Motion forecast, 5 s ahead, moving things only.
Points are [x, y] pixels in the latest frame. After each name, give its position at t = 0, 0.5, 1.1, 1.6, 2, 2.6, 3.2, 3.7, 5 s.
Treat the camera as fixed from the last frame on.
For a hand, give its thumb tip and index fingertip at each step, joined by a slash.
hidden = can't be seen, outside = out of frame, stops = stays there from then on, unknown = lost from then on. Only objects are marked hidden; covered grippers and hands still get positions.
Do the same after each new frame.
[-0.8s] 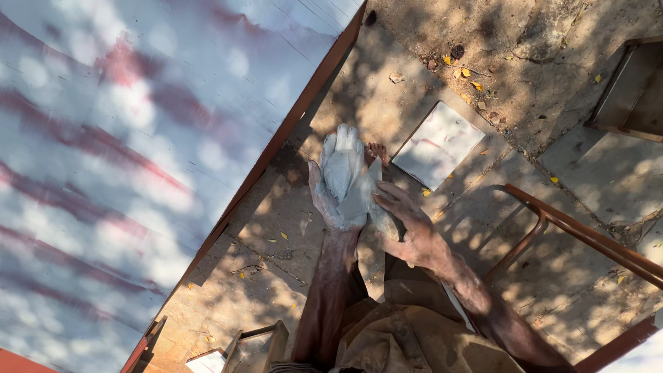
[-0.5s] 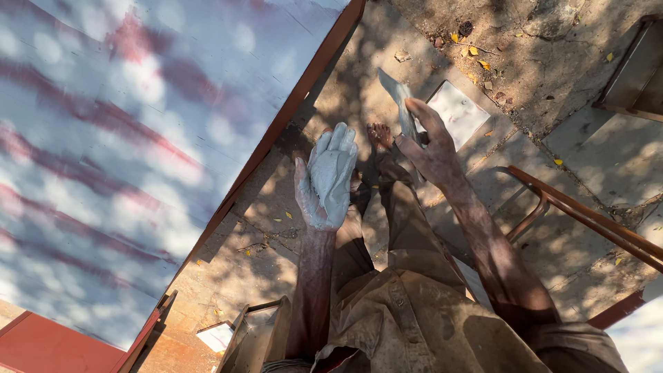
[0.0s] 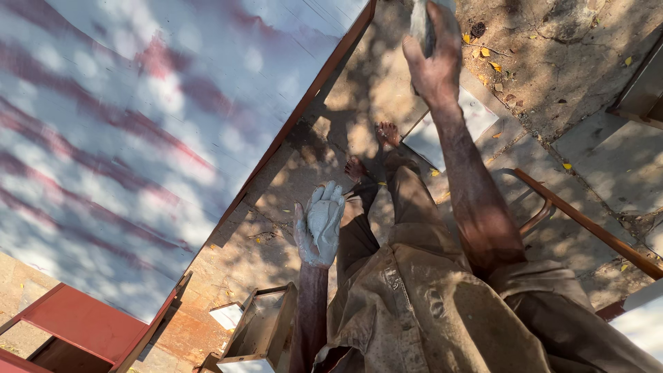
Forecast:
flat metal putty scraper: [420, 26] [451, 170] [615, 67] outside outside hidden hidden outside outside
lump of grey putty: [322, 220] [357, 166] outside outside outside hidden hidden outside outside
left hand: [295, 206]/[320, 186] [308, 113]/[394, 113] outside outside outside unknown
right hand: [406, 41]/[430, 3] [471, 173]/[431, 161] [628, 53]/[605, 62] outside outside unknown

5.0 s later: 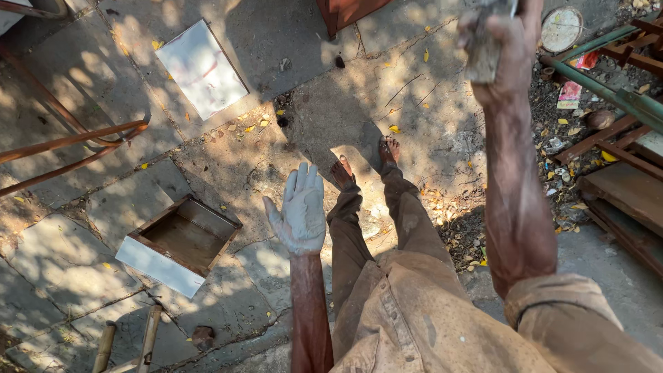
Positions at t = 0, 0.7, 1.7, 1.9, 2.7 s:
flat metal putty scraper: [487, 41] [390, 170] [372, 40] [368, 30] [380, 28]
lump of grey putty: [305, 213] [365, 163] [336, 227] [333, 224] [336, 219]
left hand: [262, 198]/[294, 168] [347, 128]/[359, 120] [319, 210]/[337, 202] [317, 209]/[335, 201] [321, 203]/[338, 195]
right hand: [497, 52]/[499, 8] [414, 204]/[400, 172] [357, 43]/[380, 19] [357, 35]/[374, 10] [367, 29]/[384, 9]

